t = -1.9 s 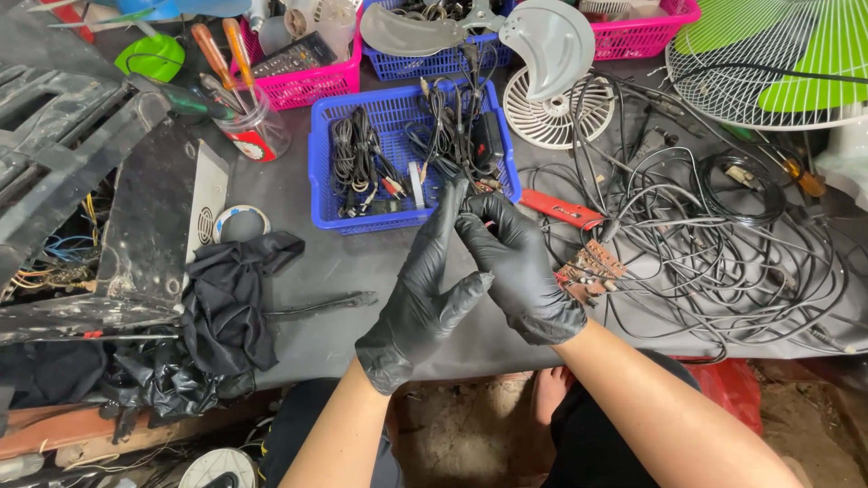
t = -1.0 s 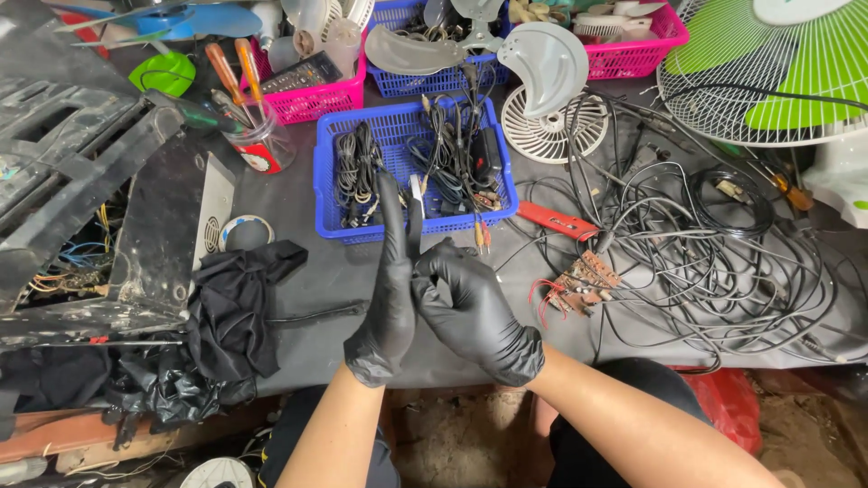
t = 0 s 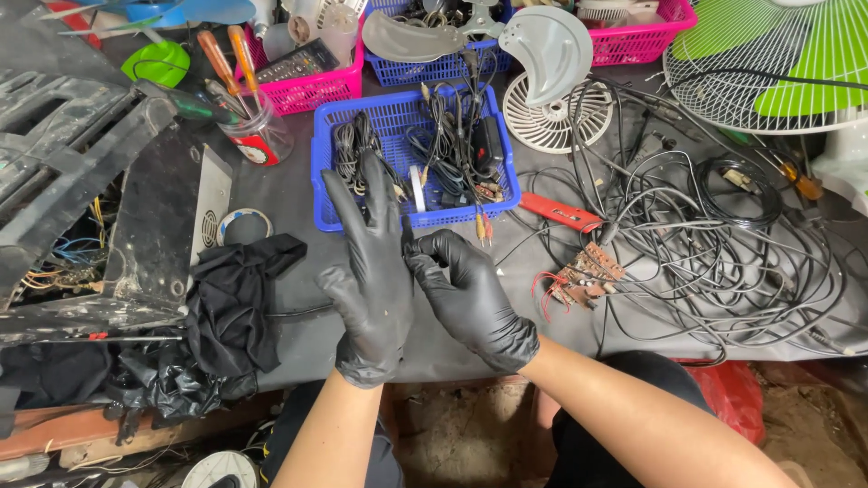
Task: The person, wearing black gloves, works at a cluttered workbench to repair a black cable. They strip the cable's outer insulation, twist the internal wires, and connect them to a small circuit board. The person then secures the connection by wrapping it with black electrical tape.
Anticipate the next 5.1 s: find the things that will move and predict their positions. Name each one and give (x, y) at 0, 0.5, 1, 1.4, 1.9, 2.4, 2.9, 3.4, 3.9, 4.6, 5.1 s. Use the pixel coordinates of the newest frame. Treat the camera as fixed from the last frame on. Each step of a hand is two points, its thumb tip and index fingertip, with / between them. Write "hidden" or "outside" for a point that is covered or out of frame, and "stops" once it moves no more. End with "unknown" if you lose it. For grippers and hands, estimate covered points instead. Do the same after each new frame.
left hand: (330, 275)/(328, 159) (265, 242)/(325, 165) (319, 194)/(342, 161) (371, 225)/(443, 170) (444, 205)/(371, 159) (432, 268)/(318, 147) (388, 262)/(368, 154) (337, 190)/(339, 155) (328, 199)/(341, 151) (360, 185)/(361, 238) (509, 278)/(496, 297)
right hand: (410, 255)/(402, 257) (363, 360)/(358, 332) (363, 386)/(346, 384) (423, 269)/(426, 272) (434, 255)/(431, 264) (417, 276)/(408, 277) (421, 277)/(414, 278) (370, 370)/(385, 330) (353, 399)/(345, 390) (506, 233)/(507, 231) (632, 223)/(631, 234)

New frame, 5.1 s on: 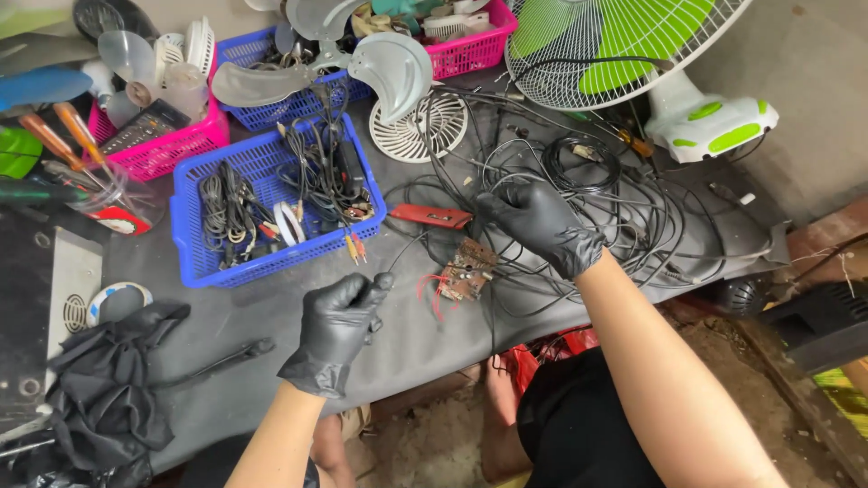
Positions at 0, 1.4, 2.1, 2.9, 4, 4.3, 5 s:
thin black cable with plug: (410, 244) (465, 222) (396, 268) (427, 228) (383, 244) (416, 202) (450, 230)
left hand: (386, 281)/(377, 302) (364, 284)/(389, 272) (392, 271)/(398, 276) (318, 249)/(330, 250) (392, 285)/(398, 287) (374, 258)/(381, 257) (410, 297)/(408, 298)
right hand: (485, 206)/(488, 216) (590, 116)/(607, 80) (365, 306)/(341, 252) (464, 200)/(457, 204) (403, 209)/(383, 217) (503, 123)/(492, 125) (638, 92)/(594, 93)

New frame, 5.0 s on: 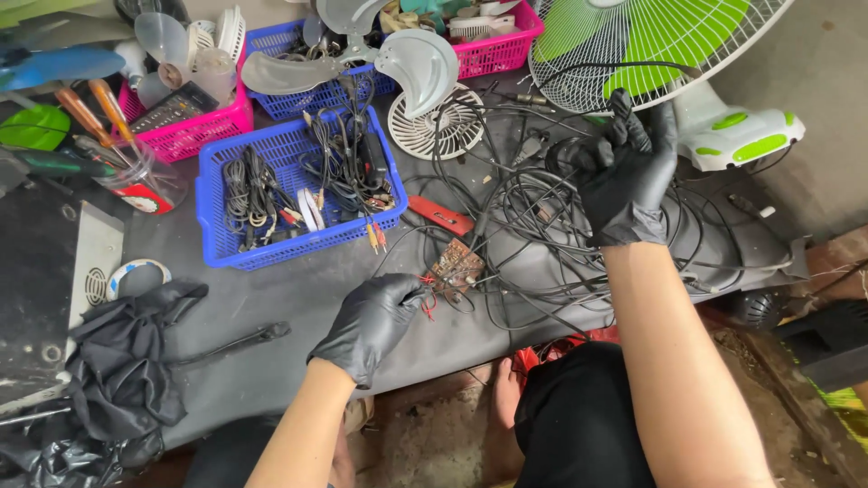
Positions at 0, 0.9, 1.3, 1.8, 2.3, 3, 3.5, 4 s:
thin black cable with plug: (468, 230) (343, 290) (393, 261) (402, 249) (366, 272) (385, 255) (387, 244) (381, 253)
left hand: (424, 295)/(422, 297) (326, 244)/(332, 249) (381, 314)/(372, 321) (364, 275)/(360, 243) (248, 220)/(321, 226) (381, 253)/(387, 258) (364, 246)/(361, 227) (380, 268)/(380, 268)
right hand: (665, 101)/(620, 100) (355, 328)/(342, 318) (488, 130)/(471, 137) (544, 112)/(531, 88) (381, 260)/(380, 269) (393, 230)/(385, 218) (422, 200)/(418, 211) (393, 229)/(379, 227)

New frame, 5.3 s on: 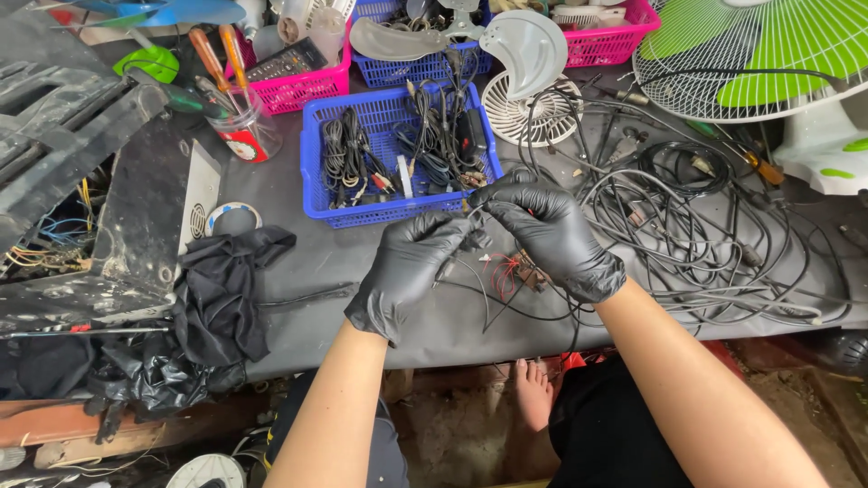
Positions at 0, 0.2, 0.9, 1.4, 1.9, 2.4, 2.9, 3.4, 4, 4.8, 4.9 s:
thin black cable with plug: (473, 230) (476, 251) (464, 247) (460, 250) (457, 239) (452, 248) (453, 249) (460, 243) (443, 229) (461, 230) (468, 229)
left hand: (484, 229)/(481, 225) (480, 237)/(476, 228) (458, 217)/(452, 204) (452, 203)/(442, 193) (457, 196)/(449, 185) (456, 201)/(447, 192) (465, 205)/(454, 194) (466, 200)/(454, 182) (399, 193)/(395, 182) (452, 215)/(451, 214) (455, 217)/(456, 217)
right hand: (483, 203)/(480, 197) (472, 213)/(466, 202) (463, 217)/(460, 231) (461, 229)/(453, 242) (469, 223)/(465, 238) (466, 228)/(463, 258) (462, 233)/(451, 243) (460, 218)/(461, 239) (463, 228)/(469, 249) (473, 206)/(464, 212) (477, 202)/(468, 209)

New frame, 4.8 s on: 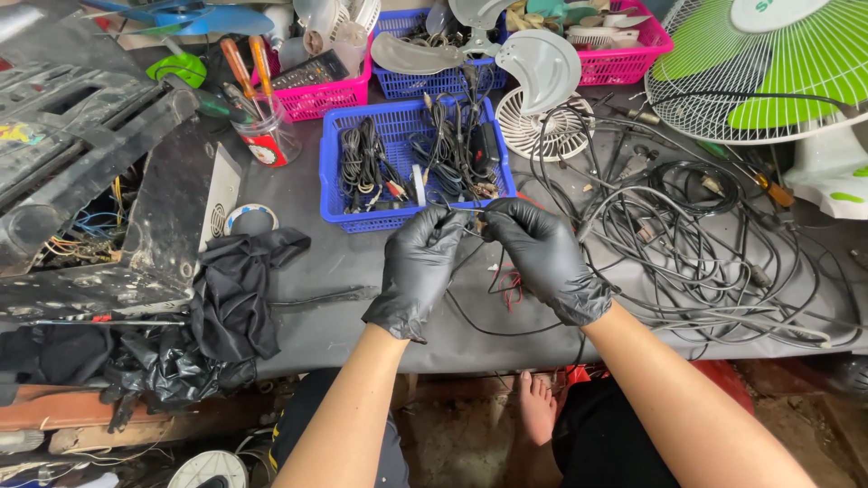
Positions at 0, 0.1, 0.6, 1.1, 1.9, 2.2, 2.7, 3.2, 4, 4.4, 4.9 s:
thin black cable with plug: (472, 237) (478, 236) (481, 244) (471, 252) (486, 247) (490, 247) (495, 252) (495, 248) (478, 251) (460, 243) (466, 241)
left hand: (463, 223)/(462, 221) (466, 225)/(467, 224) (488, 225)/(482, 215) (474, 217)/(460, 204) (479, 240)/(478, 247) (495, 242)/(493, 244) (482, 249)/(487, 253) (490, 262)/(502, 261) (480, 235)/(486, 237) (405, 189)/(424, 184) (431, 205)/(440, 207)
right hand: (485, 214)/(476, 219) (489, 210)/(480, 216) (487, 221)/(482, 227) (466, 243)/(468, 219) (494, 210)/(486, 224) (502, 203)/(489, 209) (501, 197)/(486, 211) (493, 207)/(494, 228) (484, 212)/(479, 216) (474, 240)/(472, 252) (502, 217)/(499, 225)

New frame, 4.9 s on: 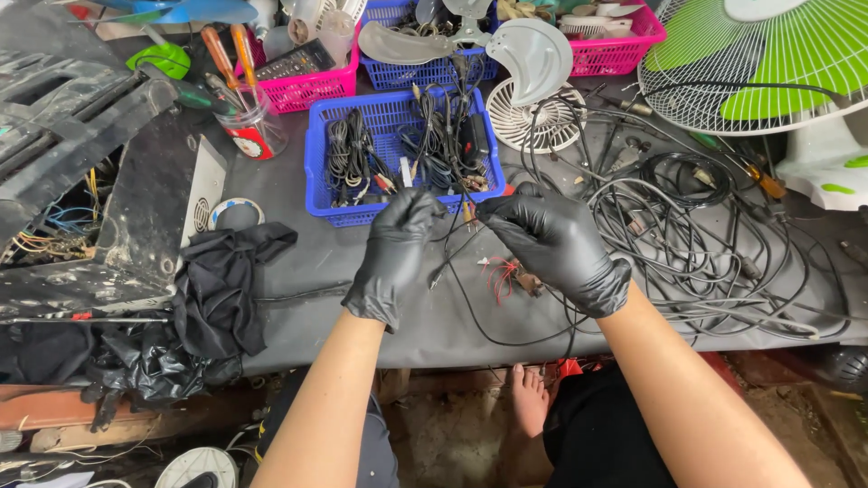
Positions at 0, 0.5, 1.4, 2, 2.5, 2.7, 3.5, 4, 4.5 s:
thin black cable with plug: (454, 237) (465, 231) (476, 238) (465, 248) (470, 263) (480, 257) (477, 252) (476, 236) (476, 225)
left hand: (420, 200)/(429, 203) (474, 239)/(476, 240) (476, 255)/(461, 258) (458, 234)/(454, 240) (465, 256)/(468, 268) (472, 259)/(476, 269) (461, 252)/(460, 255) (451, 240)/(448, 243) (468, 224)/(470, 205)
right hand: (489, 212)/(486, 221) (489, 207)/(477, 200) (501, 227)/(497, 236) (490, 239)/(492, 244) (480, 240)/(473, 228) (496, 214)/(489, 213) (479, 223)/(462, 207) (513, 204)/(508, 212) (484, 207)/(475, 200)

